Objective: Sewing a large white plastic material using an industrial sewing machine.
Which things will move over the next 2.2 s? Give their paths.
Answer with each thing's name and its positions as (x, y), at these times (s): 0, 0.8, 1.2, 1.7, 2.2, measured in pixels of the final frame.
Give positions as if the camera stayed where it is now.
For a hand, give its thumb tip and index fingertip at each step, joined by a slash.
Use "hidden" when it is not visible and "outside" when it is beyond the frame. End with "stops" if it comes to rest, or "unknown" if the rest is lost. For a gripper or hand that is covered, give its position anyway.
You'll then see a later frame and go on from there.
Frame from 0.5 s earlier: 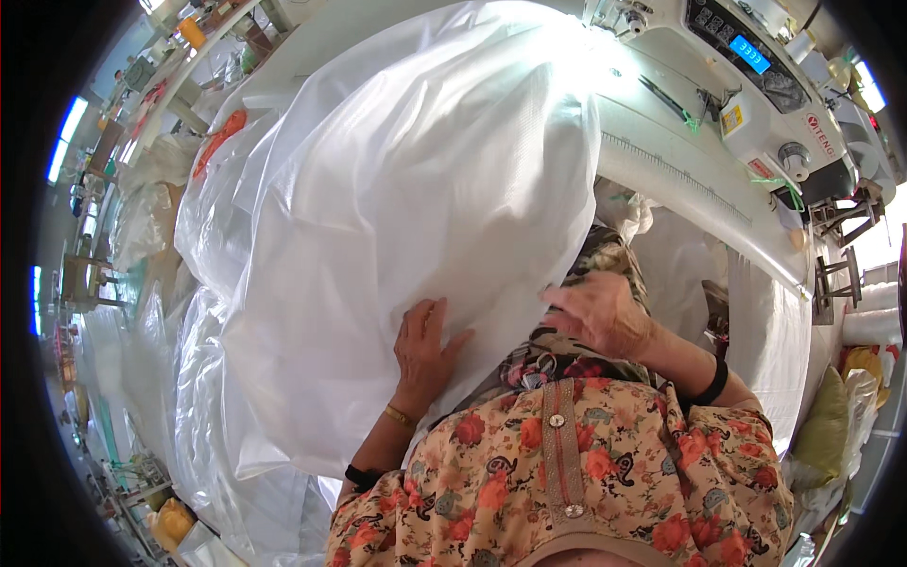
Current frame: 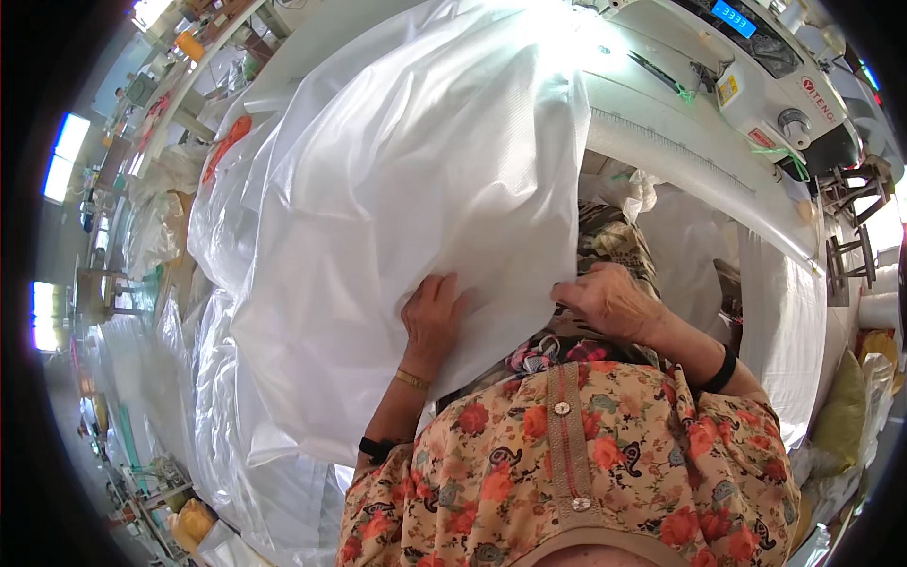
large white plastic sheet: (411, 227) (406, 214) (419, 200) (409, 208) (394, 237)
left hand: (466, 291)/(458, 276) (455, 290)/(451, 287) (370, 325)/(372, 319) (338, 310)/(344, 301) (346, 295)/(346, 299)
right hand: (575, 304)/(566, 293) (512, 246)/(503, 241) (470, 286)/(447, 279) (460, 271)/(446, 258) (457, 335)/(448, 326)

